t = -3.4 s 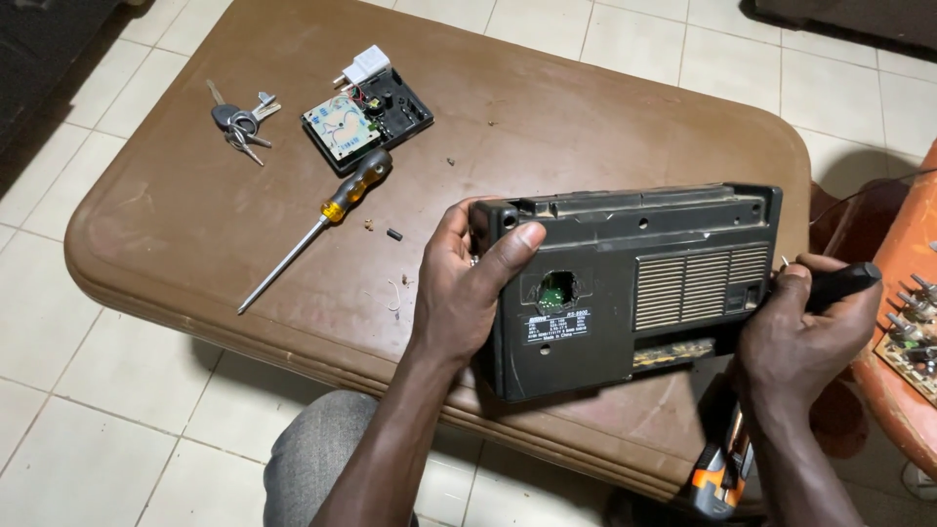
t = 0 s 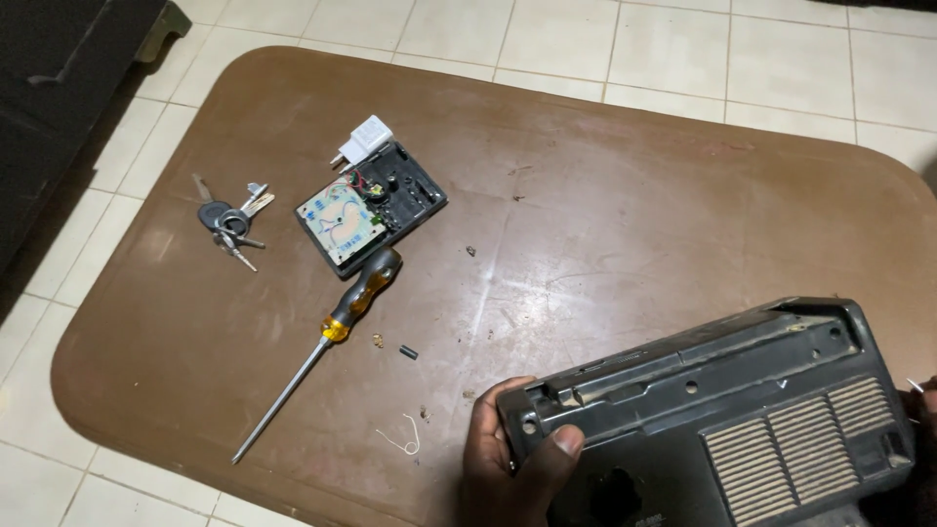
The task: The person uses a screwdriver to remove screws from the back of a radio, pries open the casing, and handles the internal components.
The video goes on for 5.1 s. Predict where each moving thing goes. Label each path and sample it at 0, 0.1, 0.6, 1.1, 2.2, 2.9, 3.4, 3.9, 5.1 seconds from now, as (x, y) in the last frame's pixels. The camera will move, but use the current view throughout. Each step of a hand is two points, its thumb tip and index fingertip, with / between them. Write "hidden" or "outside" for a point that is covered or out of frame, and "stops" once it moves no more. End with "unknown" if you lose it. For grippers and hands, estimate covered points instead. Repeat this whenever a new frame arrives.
black portable radio: (710, 436) (708, 441) (703, 453) (687, 443) (563, 471) (560, 449) (566, 446) (564, 439) (562, 408)
black-handled screwdriver: hidden hidden hidden hidden (881, 464) (885, 460) (889, 454) (883, 443) (840, 427)
left hand: (571, 439)/(546, 389) (571, 443)/(545, 394) (575, 448)/(539, 403) (551, 454)/(521, 394) (448, 479)/(416, 396) (419, 434)/(405, 366) (422, 433)/(409, 363) (415, 431)/(406, 356) (406, 376)/(411, 353)

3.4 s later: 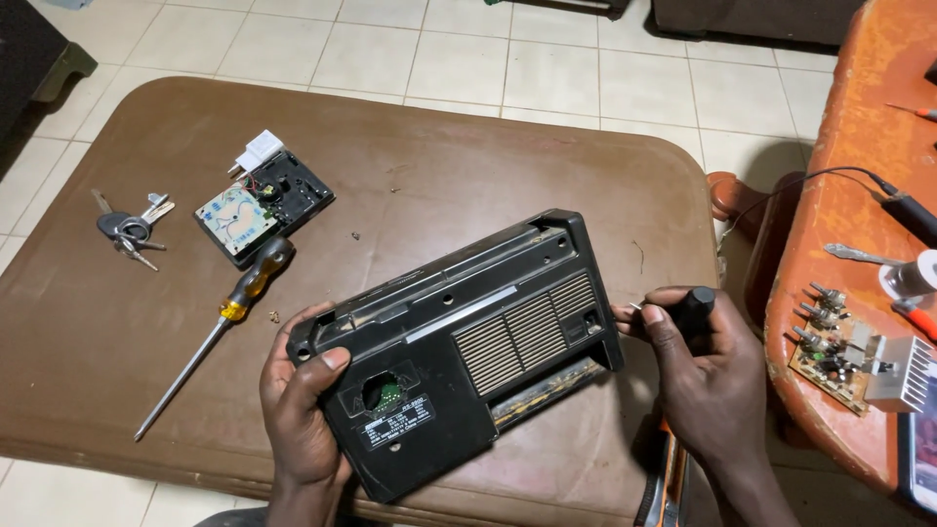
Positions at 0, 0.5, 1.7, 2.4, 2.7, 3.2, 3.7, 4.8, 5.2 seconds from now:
black portable radio: (461, 351) (457, 342) (459, 326) (459, 320) (451, 321) (444, 317) (453, 318) (454, 319) (478, 315)
black-handled screwdriver: (688, 315) (685, 308) (660, 306) (652, 298) (642, 295) (632, 299) (579, 337) (651, 294) (661, 291)
left hand: (338, 354)/(327, 309) (329, 347)/(323, 301) (325, 318)/(330, 303) (336, 314)/(339, 311) (328, 312)/(328, 318) (326, 309)/(322, 320) (341, 310)/(332, 309) (348, 301)/(350, 305) (358, 282)/(373, 284)
right hand: (653, 309)/(652, 303) (645, 302)/(642, 297) (625, 305)/(622, 302) (621, 301)/(617, 293) (613, 303)/(612, 301) (595, 313)/(604, 294) (557, 348)/(552, 324) (621, 296)/(626, 301) (633, 294)/(630, 295)

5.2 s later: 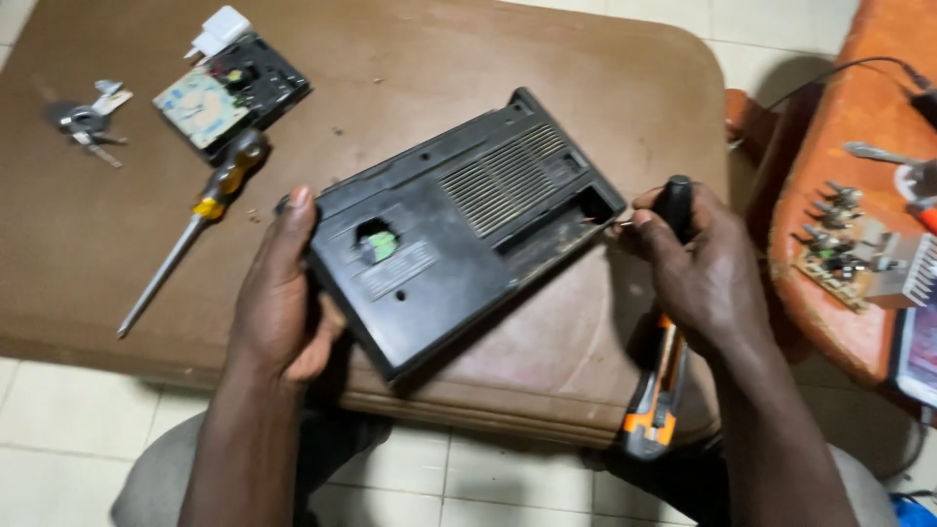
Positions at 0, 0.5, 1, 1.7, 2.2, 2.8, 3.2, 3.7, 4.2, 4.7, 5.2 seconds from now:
black portable radio: (460, 237) (491, 215) (573, 263) (511, 284) (509, 271) (472, 245) (422, 179) (485, 196) (468, 205) (463, 231) (453, 241)
black-handled screwdriver: (674, 209) (699, 190) (704, 188) (666, 192) (663, 195) (754, 172) (703, 180) (698, 174) (675, 162) (663, 165) (650, 173)
left hand: (310, 195)/(331, 199) (361, 279)/(315, 142) (467, 378)/(351, 161) (406, 381)/(424, 310) (393, 336)/(438, 299) (417, 345)/(318, 221) (298, 244)/(225, 204) (368, 246)/(362, 234) (367, 263)/(375, 262) (421, 332)/(419, 317) (439, 331)/(462, 315)
right hand: (640, 214)/(637, 214) (667, 189)/(664, 181) (667, 190)/(672, 183) (652, 204)/(638, 185) (652, 204)/(638, 189) (716, 159)/(714, 161) (669, 173)/(668, 172) (659, 171)/(655, 167) (650, 166)/(648, 158) (627, 161)/(626, 167) (614, 169)/(614, 174)

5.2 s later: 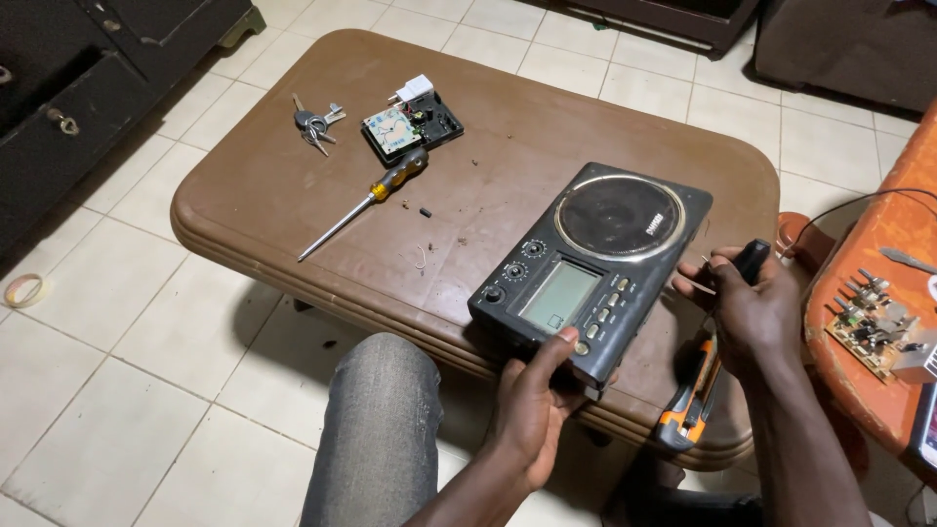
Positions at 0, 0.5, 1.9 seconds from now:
black portable radio: (593, 274) (586, 249) (578, 243)
black-handled screwdriver: (747, 263) (734, 261) (638, 297)
left hand: (573, 334)/(581, 333) (532, 307)/(577, 307) (530, 332)/(621, 330)
right hand: (716, 255)/(715, 259) (700, 257)/(701, 255) (631, 305)/(652, 317)

